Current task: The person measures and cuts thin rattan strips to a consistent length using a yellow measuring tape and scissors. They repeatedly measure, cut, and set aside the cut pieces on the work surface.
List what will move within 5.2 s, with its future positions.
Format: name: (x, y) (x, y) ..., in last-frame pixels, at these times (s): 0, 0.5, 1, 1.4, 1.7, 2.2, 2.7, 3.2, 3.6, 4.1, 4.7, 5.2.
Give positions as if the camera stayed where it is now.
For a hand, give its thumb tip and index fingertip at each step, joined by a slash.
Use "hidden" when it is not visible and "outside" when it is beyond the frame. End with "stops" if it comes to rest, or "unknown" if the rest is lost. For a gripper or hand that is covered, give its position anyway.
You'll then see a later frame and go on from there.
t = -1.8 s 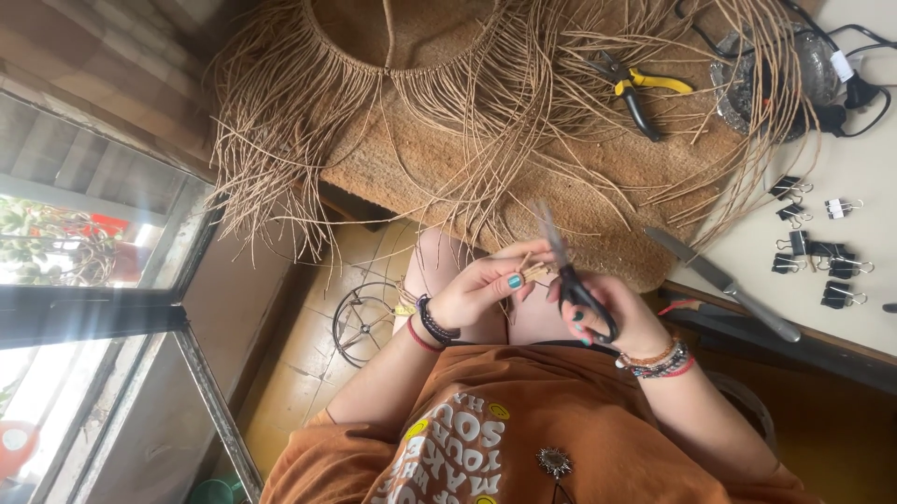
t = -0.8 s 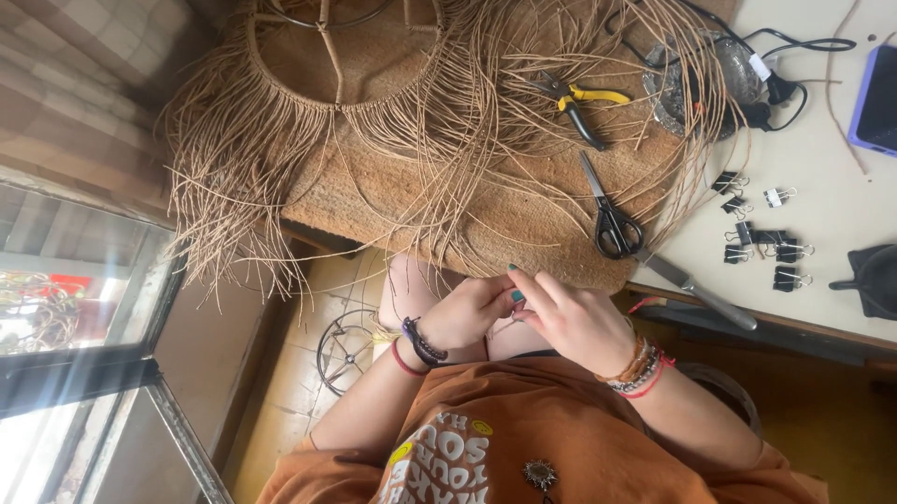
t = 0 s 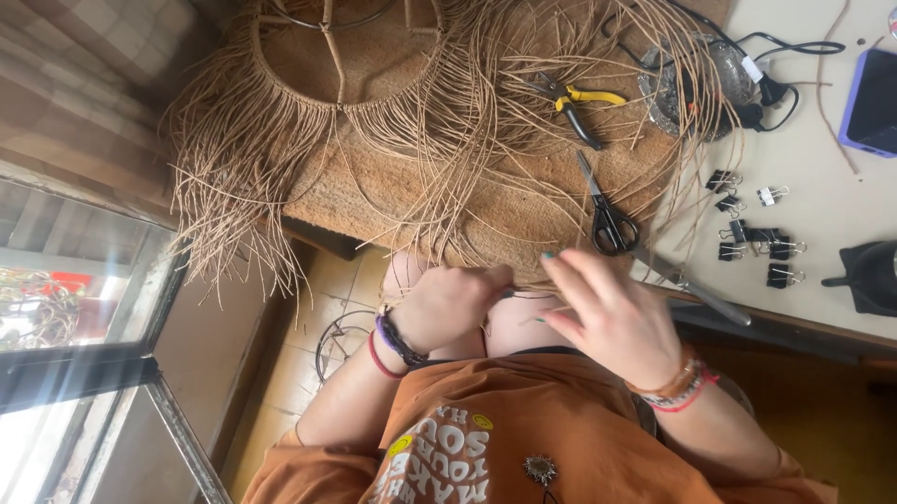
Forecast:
yellow measuring tape: (437, 320) (437, 320) (437, 320) (437, 320) (437, 320) (442, 314) (499, 333) (495, 348) (490, 363) (490, 340) (487, 332) (452, 326)
thick bundle of rattan strips: (519, 290) (603, 133) outside outside outside hidden hidden hidden hidden hidden hidden hidden
thin rattan strands: hidden hidden hidden hidden hidden (511, 303) (556, 258) (492, 314) (477, 316) (484, 317) (502, 301) (463, 317)
left hand: (508, 289)/(498, 283) (370, 234)/(369, 239) (468, 31)/(487, 45) (511, 95)/(542, 62) (448, 239)/(474, 231) (422, 331)/(416, 314) (422, 351)/(418, 351) (459, 359)/(450, 358) (478, 370)/(469, 364) (519, 389)/(519, 374) (424, 347)/(421, 335) (471, 343)/(457, 303)
right hand: (538, 311)/(549, 257) (804, 178)/(768, 198) (758, 119)/(746, 110) (692, 124)/(739, 95) (632, 222)/(613, 232) (541, 292)/(528, 303) (587, 291)/(569, 289) (539, 312)/(524, 308) (512, 331)/(498, 329) (513, 319)/(502, 325) (546, 293)/(540, 301) (481, 340)/(474, 356)

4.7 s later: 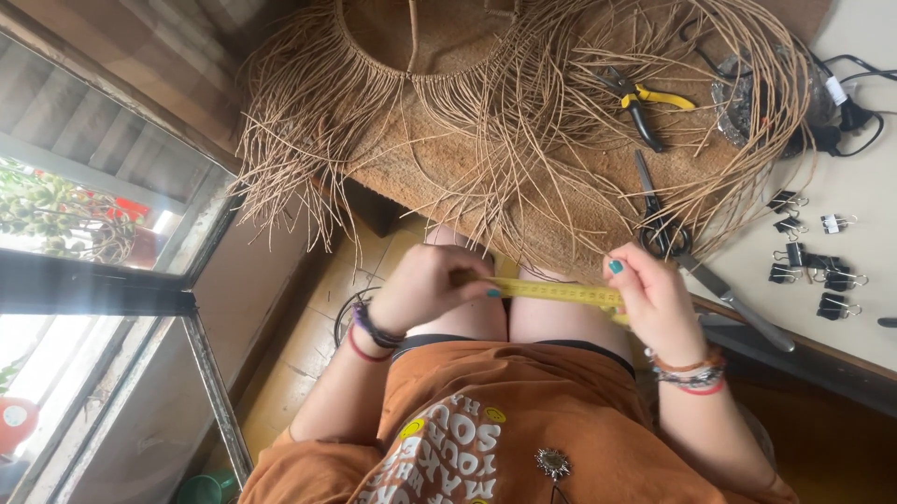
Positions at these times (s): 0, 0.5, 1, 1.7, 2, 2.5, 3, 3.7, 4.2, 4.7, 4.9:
yellow measuring tape: (554, 291) (526, 276) (537, 274) (513, 265) (500, 265) (569, 299) (560, 310) (558, 311) (532, 290) (449, 294) (563, 310)
thin rattan strands: (568, 269) (537, 270) (539, 274) (513, 263) (500, 263) (568, 305) (561, 305) (559, 309) (533, 288) (576, 313) (564, 305)
left hand: (493, 294)/(491, 283) (542, 295)/(534, 255) (547, 279)/(542, 279) (435, 216)/(441, 229) (388, 217)/(396, 221) (559, 301)/(556, 299) (539, 299)/(525, 296) (553, 307)/(546, 292) (433, 266)/(430, 269) (574, 313)/(565, 310) (543, 303)/(529, 301)
right hand: (615, 266)/(606, 275) (551, 294)/(540, 310) (545, 290)/(535, 298) (596, 298)/(579, 291) (614, 302)/(601, 301) (581, 307)/(571, 311) (599, 311)/(581, 315) (575, 305)/(560, 304) (637, 306)/(623, 306) (587, 311)/(571, 311) (602, 311)/(584, 314)

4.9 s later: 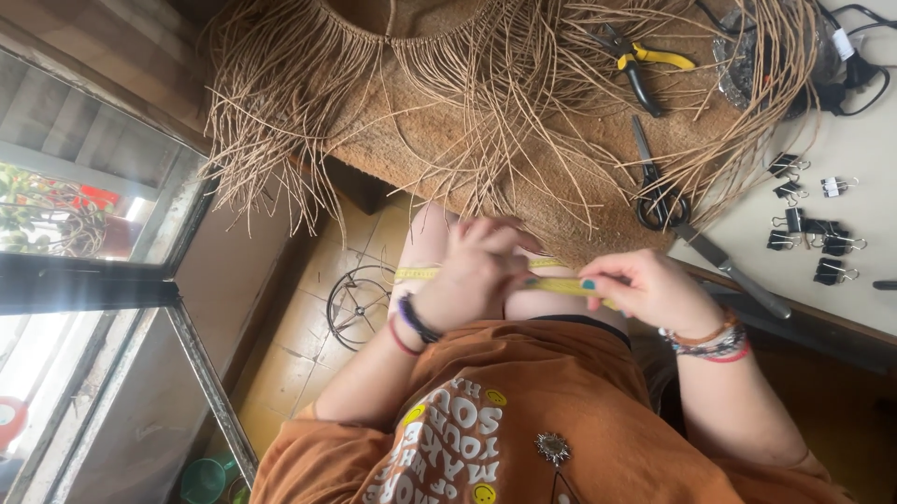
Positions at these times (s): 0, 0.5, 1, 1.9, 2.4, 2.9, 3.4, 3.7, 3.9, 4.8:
yellow measuring tape: (555, 286) (528, 273) (559, 285) (466, 276) (592, 286) (591, 285) (582, 286) (581, 287) (579, 287) (439, 269)
thin rattan strands: (555, 280) (527, 280) (562, 277) (598, 294) (591, 281) (588, 280) (577, 281) (576, 280) (573, 280) (620, 292)
left hand: (534, 278)/(519, 278) (442, 267)/(439, 258) (532, 275)/(528, 269) (594, 293)/(587, 290) (566, 278)/(559, 281) (543, 275)/(538, 280) (524, 274)/(520, 279) (523, 275)/(519, 280) (521, 276)/(515, 283) (598, 293)/(600, 292)
right hand: (594, 284)/(576, 288) (618, 280)/(601, 282) (615, 283)/(597, 274) (616, 291)/(604, 287) (633, 286)/(616, 279) (639, 288)/(622, 281) (638, 289)/(620, 282) (633, 287)/(619, 282) (630, 287)/(619, 285) (644, 273)/(620, 272)

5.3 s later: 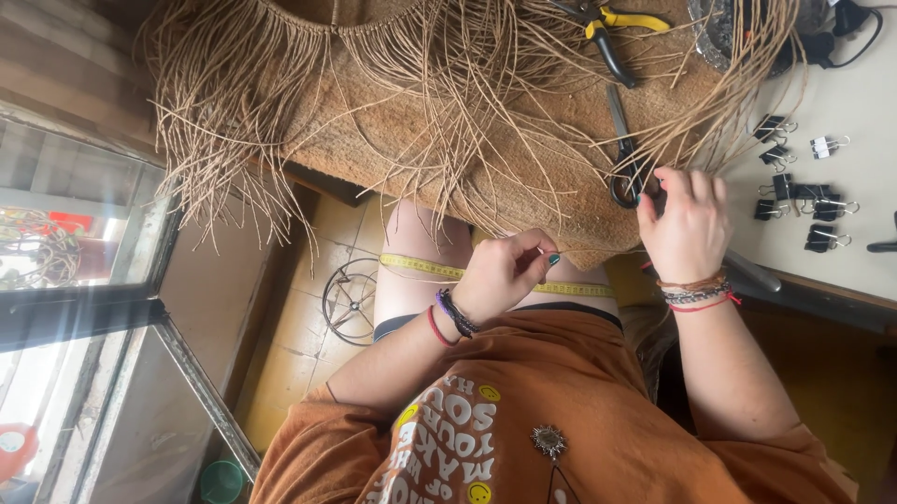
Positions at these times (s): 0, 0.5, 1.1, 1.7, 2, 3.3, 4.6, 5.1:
black-handled scissors: (628, 157) (625, 174) (628, 206) (552, 272) (540, 275) (617, 135) stops
thin rattan strands: (572, 252) (560, 245) (536, 232) (537, 238) (534, 241) (518, 227) (539, 232) (533, 245)
left hand: (550, 255)/(550, 258) (526, 252)/(527, 257) (508, 240)/(507, 247) (519, 242)/(519, 245) (523, 254)/(518, 263) (512, 214)/(509, 206) (483, 237)/(507, 237) (534, 264)/(541, 226)
right hand: (650, 196)/(657, 176) (634, 207)/(664, 170) (625, 259)/(609, 223) (545, 320)/(546, 289) (529, 316)/(529, 289) (519, 240)/(498, 256) (593, 229)/(578, 227) (545, 243)/(540, 247)

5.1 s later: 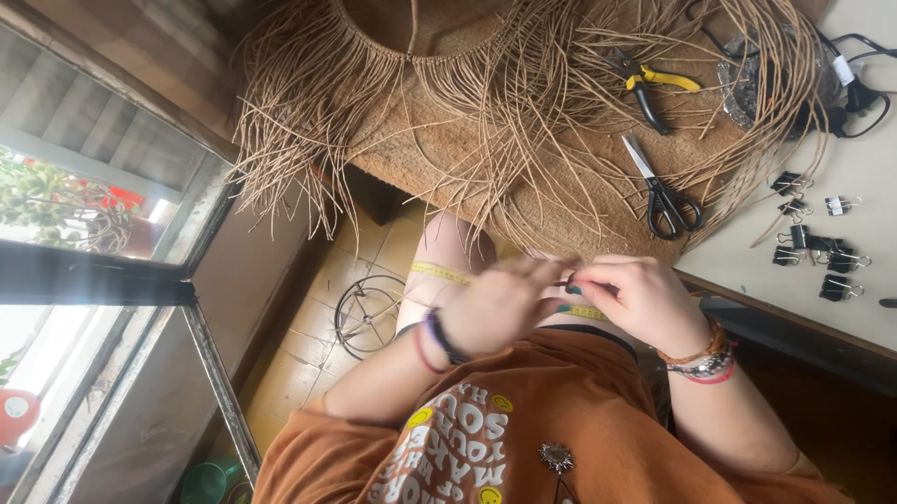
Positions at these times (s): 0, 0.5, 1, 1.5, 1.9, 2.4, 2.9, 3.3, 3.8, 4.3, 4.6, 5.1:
black-handled scissors: (657, 192) (657, 192) (657, 192) (657, 192) (657, 192) (656, 193) (705, 189) (580, 281) (569, 298) (573, 295) (605, 282) (667, 189)
thin rattan strands: (565, 284) (514, 282) (544, 266) (561, 282) (538, 280) (556, 264) (518, 253) (544, 266) (548, 285) (555, 284) (556, 273) (557, 266)
left hand: (564, 301)/(575, 267) (458, 279)/(459, 242) (430, 254)/(436, 262) (524, 289)/(529, 286) (469, 275)/(475, 272) (545, 268)/(548, 283) (499, 250)/(514, 267) (532, 265)/(542, 289) (540, 300)/(548, 316) (543, 298)/(551, 313) (542, 293)/(546, 311) (546, 283)/(557, 303)
right hand: (576, 283)/(570, 286) (617, 290)/(605, 289) (671, 286)/(657, 284) (613, 284)/(599, 286) (615, 280)/(603, 288) (666, 221)/(673, 194) (694, 238)/(712, 195) (569, 323)/(569, 305) (563, 346)/(569, 330) (568, 338)/(565, 324) (590, 309)/(583, 298) (615, 250)/(585, 257)

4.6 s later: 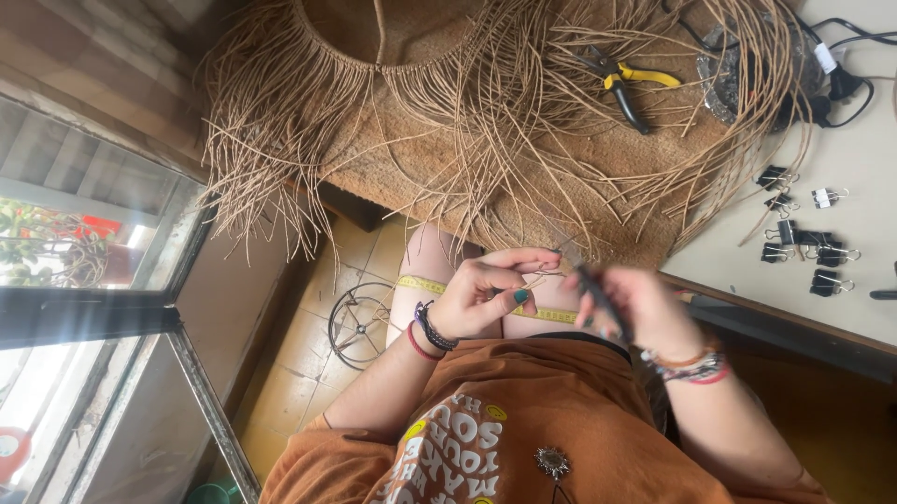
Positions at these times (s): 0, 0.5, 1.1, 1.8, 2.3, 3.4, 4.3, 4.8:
black-handled scissors: (589, 280) (648, 181) stops
thin rattan strands: (538, 274) (539, 267) (534, 243) (476, 241) (554, 285) (518, 252) (467, 286) (567, 295)
left hand: (526, 296)/(531, 313) (529, 285)/(542, 305) (536, 240)/(557, 233) (317, 183)/(336, 191) (544, 289)/(549, 269) (407, 228)/(388, 238) (563, 320)/(569, 257) (550, 302)/(553, 296)
right hand: (576, 307)/(569, 295) (599, 245)/(570, 253) (539, 262)/(526, 265) (602, 265)/(586, 262) (562, 277)/(558, 293) (628, 271)/(619, 269) (566, 286)/(568, 293) (585, 291)/(579, 294)

